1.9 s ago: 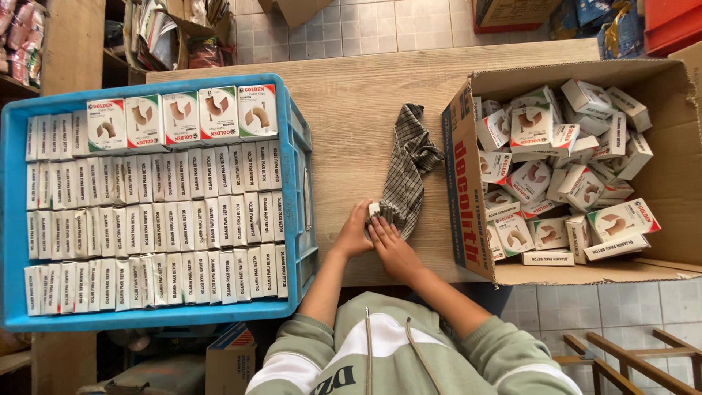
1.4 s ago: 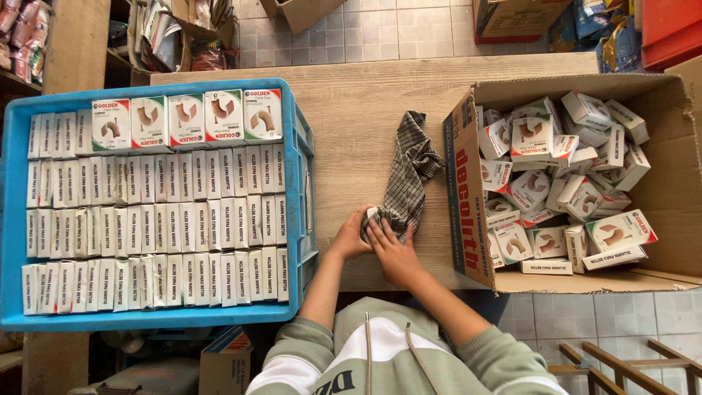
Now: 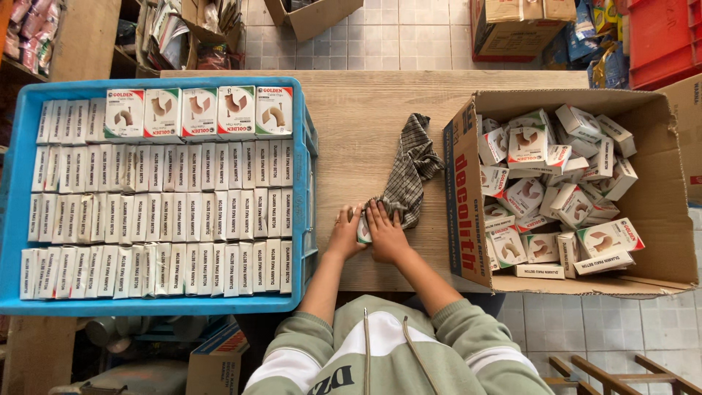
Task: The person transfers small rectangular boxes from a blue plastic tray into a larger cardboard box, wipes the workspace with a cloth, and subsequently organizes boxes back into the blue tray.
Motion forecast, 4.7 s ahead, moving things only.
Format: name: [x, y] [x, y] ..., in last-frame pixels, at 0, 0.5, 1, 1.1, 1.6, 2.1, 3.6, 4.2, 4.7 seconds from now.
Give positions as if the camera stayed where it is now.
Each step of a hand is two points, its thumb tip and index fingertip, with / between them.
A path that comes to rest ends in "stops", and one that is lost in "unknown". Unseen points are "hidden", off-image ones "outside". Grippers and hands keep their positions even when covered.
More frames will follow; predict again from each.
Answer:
small white cable clip box: [363, 227] [361, 225] [357, 223] [362, 213] [371, 220] [365, 219] [368, 229] [373, 220] [194, 186]
left hand: [366, 246]/[359, 203] [365, 246]/[358, 202] [363, 244]/[355, 203] [362, 245]/[355, 203] [373, 243]/[365, 197] [373, 244]/[366, 201] [368, 252]/[359, 211] [373, 245]/[354, 202] [210, 224]/[168, 199]
right hand: [376, 247]/[367, 208] [374, 249]/[366, 208] [365, 240]/[352, 215] [370, 249]/[351, 231] [402, 232]/[390, 220] [381, 244]/[362, 223] [393, 259]/[370, 227] [399, 251]/[404, 219] [216, 218]/[199, 189]

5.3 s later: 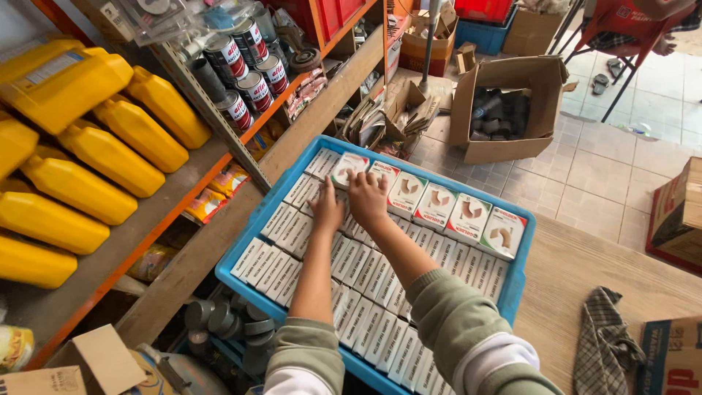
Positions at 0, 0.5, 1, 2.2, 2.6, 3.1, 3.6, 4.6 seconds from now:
left hand: [340, 203]/[328, 175] [343, 201]/[330, 173] [413, 239]/[404, 203] outside outside/[625, 394] outside outside outside/[527, 370]
right hand: [348, 190]/[349, 171] [354, 210]/[355, 175] [493, 324]/[497, 299] outside [688, 383]/outside outside outside outside

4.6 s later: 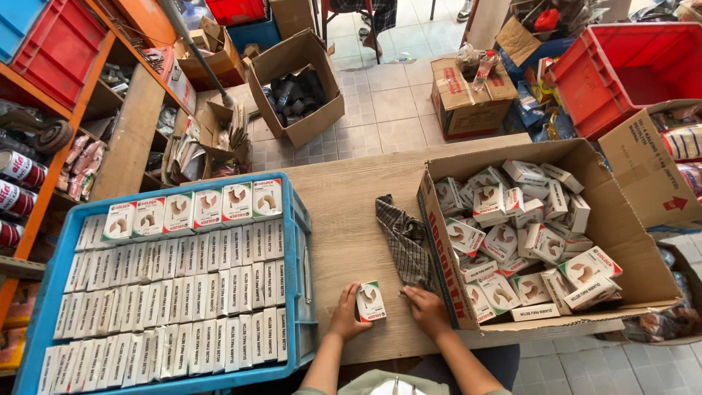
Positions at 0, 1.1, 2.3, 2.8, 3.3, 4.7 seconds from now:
small white cable clip box: [371, 301] [361, 301] [368, 297] [369, 297] [364, 287] [366, 292]
left hand: [373, 324]/[360, 282] [374, 318]/[360, 278] [376, 316]/[359, 274] [378, 317]/[358, 273] [373, 307]/[357, 267] [381, 317]/[361, 262]
right hand: [406, 299]/[402, 287] [361, 346]/[358, 293] [376, 320]/[363, 281] [378, 322]/[365, 284] [413, 302]/[398, 281] [403, 306]/[394, 287]

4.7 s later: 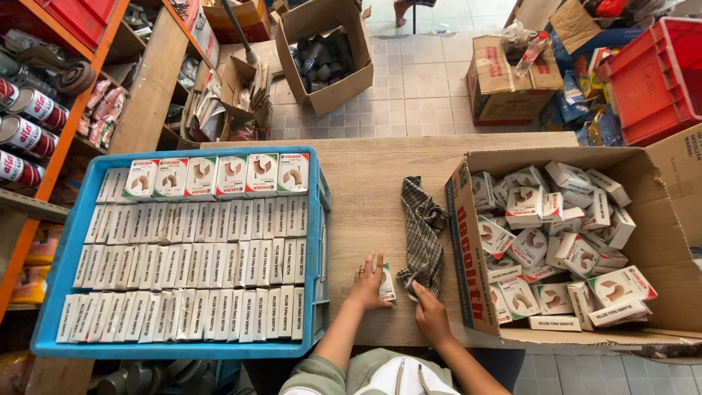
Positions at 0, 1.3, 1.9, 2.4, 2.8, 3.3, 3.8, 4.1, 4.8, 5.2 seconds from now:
left hand: [395, 308]/[381, 251] [389, 308]/[374, 266] stops
right hand: [419, 301]/[412, 280] [392, 313]/[380, 286] [390, 304]/[372, 278] [384, 302]/[377, 270] [391, 303]/[399, 270] [393, 302]/[378, 278] [392, 299]/[382, 271] [392, 297]/[385, 274] [402, 312]/[385, 272] [411, 322]/[388, 282]

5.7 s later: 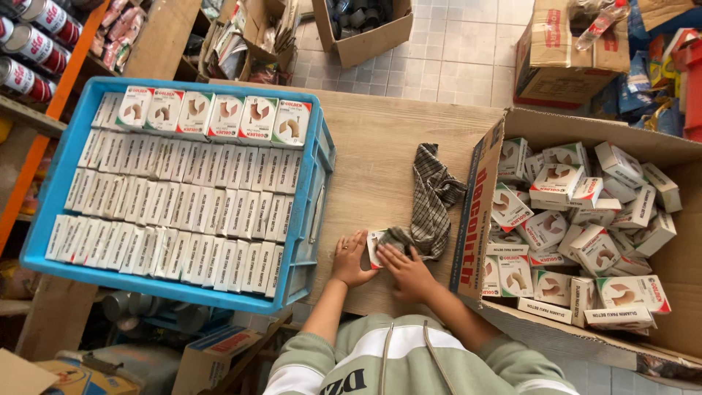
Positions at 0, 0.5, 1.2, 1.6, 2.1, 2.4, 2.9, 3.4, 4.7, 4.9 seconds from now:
small white cable clip box: [378, 248] [379, 244] [375, 237] [383, 239] [378, 232] [375, 230] [371, 245] [373, 243] [386, 236] [391, 234]
left hand: [377, 272]/[368, 230] [377, 267]/[374, 224] [372, 265]/[372, 223] [388, 264]/[381, 216] [385, 262]/[378, 218] [384, 260]/[378, 217] [370, 269]/[363, 224] [370, 270]/[365, 226] [381, 263]/[388, 223] [386, 265]/[394, 223]
right hand: [399, 293]/[376, 253] [390, 278]/[376, 236] [388, 277]/[368, 259] [406, 265]/[388, 243] [394, 291]/[375, 251] [387, 264]/[372, 234] [380, 278]/[373, 249] [393, 290]/[369, 253] [383, 264]/[372, 247] [392, 275]/[381, 237]

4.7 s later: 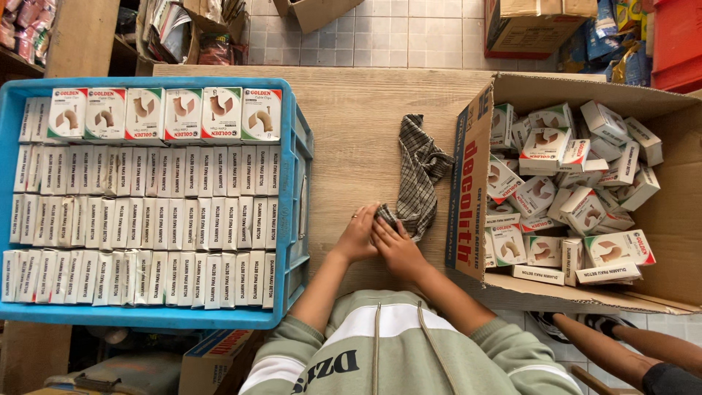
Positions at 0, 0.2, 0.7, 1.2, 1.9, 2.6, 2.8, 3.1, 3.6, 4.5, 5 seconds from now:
small white cable clip box: [380, 217] [385, 215] [380, 230] [378, 262] [35, 245] outside outside outside outside outside hidden
left hand: [377, 246]/[380, 204] [382, 247]/[386, 203] [383, 250]/[376, 205] [383, 275]/[374, 222] [131, 251]/[90, 207] [35, 155]/[5, 115] [52, 149]/[33, 118] [44, 145]/[29, 114] [49, 144]/[24, 110] [295, 213]/[315, 179] [497, 218]/[519, 189]
right hand: [380, 247]/[367, 231] [389, 256]/[374, 218] [385, 251]/[375, 210] [389, 275]/[382, 228] [144, 252]/[120, 207] [24, 154]/[12, 112] [43, 146]/[32, 109] [55, 147]/[43, 107] [68, 143]/[39, 107] [276, 224]/[284, 201] [497, 226]/[512, 202]

